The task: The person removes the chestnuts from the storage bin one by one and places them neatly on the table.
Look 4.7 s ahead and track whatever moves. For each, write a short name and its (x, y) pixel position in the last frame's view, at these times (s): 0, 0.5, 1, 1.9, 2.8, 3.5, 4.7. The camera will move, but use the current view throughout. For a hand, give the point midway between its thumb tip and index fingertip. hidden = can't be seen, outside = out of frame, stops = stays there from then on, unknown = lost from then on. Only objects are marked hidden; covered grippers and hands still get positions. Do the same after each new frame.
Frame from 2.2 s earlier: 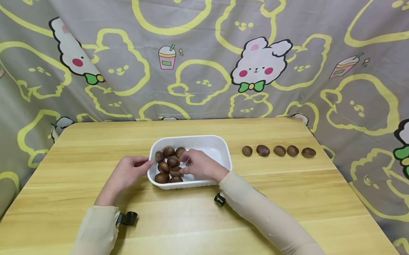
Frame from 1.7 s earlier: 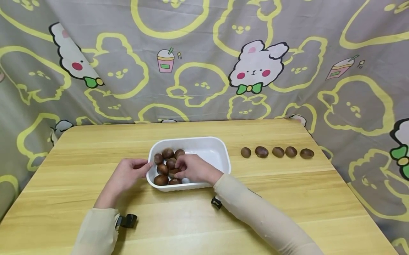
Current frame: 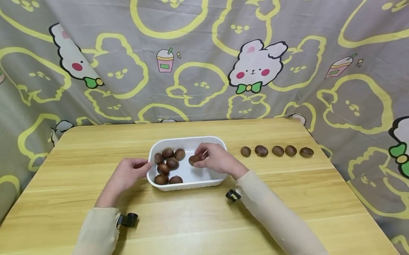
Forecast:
brown chestnut: (194, 160) (219, 151) (242, 155) (249, 164) hidden (249, 165) (249, 165)
right hand: (194, 162) (219, 153) (242, 155) (250, 163) (231, 157) (183, 173) (175, 181)

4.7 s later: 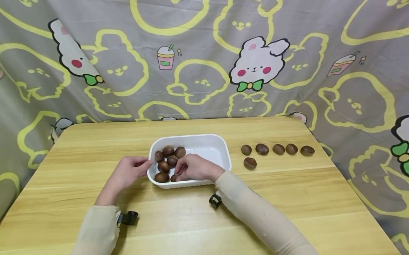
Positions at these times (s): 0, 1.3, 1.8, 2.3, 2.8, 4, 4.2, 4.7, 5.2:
brown chestnut: (175, 178) (202, 157) (223, 152) (245, 151) (264, 158) (269, 162) stops
right hand: (176, 180) (202, 157) (223, 151) (246, 149) (265, 156) (270, 158) (268, 152) (235, 147) (186, 164)

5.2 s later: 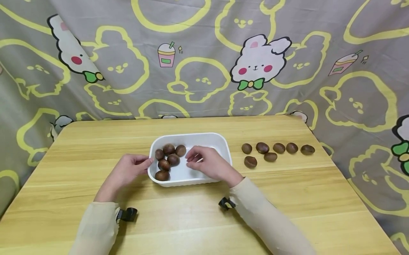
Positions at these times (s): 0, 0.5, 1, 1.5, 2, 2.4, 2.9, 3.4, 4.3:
brown chestnut: (162, 175) (162, 175) (161, 175) (162, 177) (164, 176) (171, 171) (191, 159) (207, 155) (247, 148)
right hand: (187, 163) (163, 171) (158, 177) (160, 179) (162, 179) (168, 173) (189, 160) (205, 156) (246, 147)

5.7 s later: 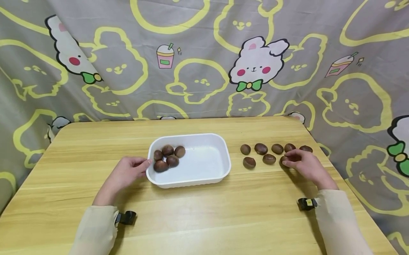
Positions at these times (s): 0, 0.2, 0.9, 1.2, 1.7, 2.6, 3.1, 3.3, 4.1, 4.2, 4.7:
brown chestnut: (172, 161) (172, 161) (172, 161) (172, 161) (172, 161) (172, 161) (172, 163) (172, 163) (173, 166) (172, 166) (182, 163)
right hand: (285, 160) (285, 160) (285, 151) (270, 137) (208, 147) (169, 160) (169, 163) (170, 164) (170, 168) (170, 168) (179, 163)

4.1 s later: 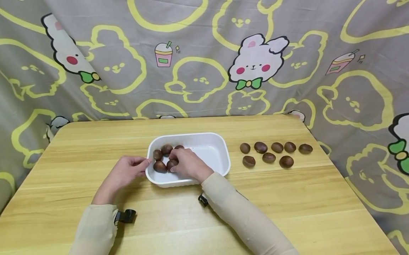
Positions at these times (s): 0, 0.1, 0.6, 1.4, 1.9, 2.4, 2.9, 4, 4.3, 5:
brown chestnut: (172, 165) (172, 165) (181, 162) (234, 137) (269, 142) (300, 154) (302, 162) stops
right hand: (169, 167) (169, 167) (179, 162) (233, 137) (269, 140) (300, 151) (305, 159) (284, 136) (242, 133) (166, 163)

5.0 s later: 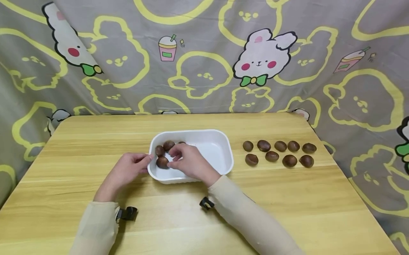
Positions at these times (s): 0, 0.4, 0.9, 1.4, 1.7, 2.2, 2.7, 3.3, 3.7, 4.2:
brown chestnut: (163, 162) (163, 162) (161, 163) (161, 165) (164, 159) (194, 145) (248, 140) (268, 162) (269, 166) (269, 166)
right hand: (169, 160) (163, 160) (159, 164) (158, 165) (161, 159) (191, 144) (247, 139) (268, 160) (269, 164) (270, 163)

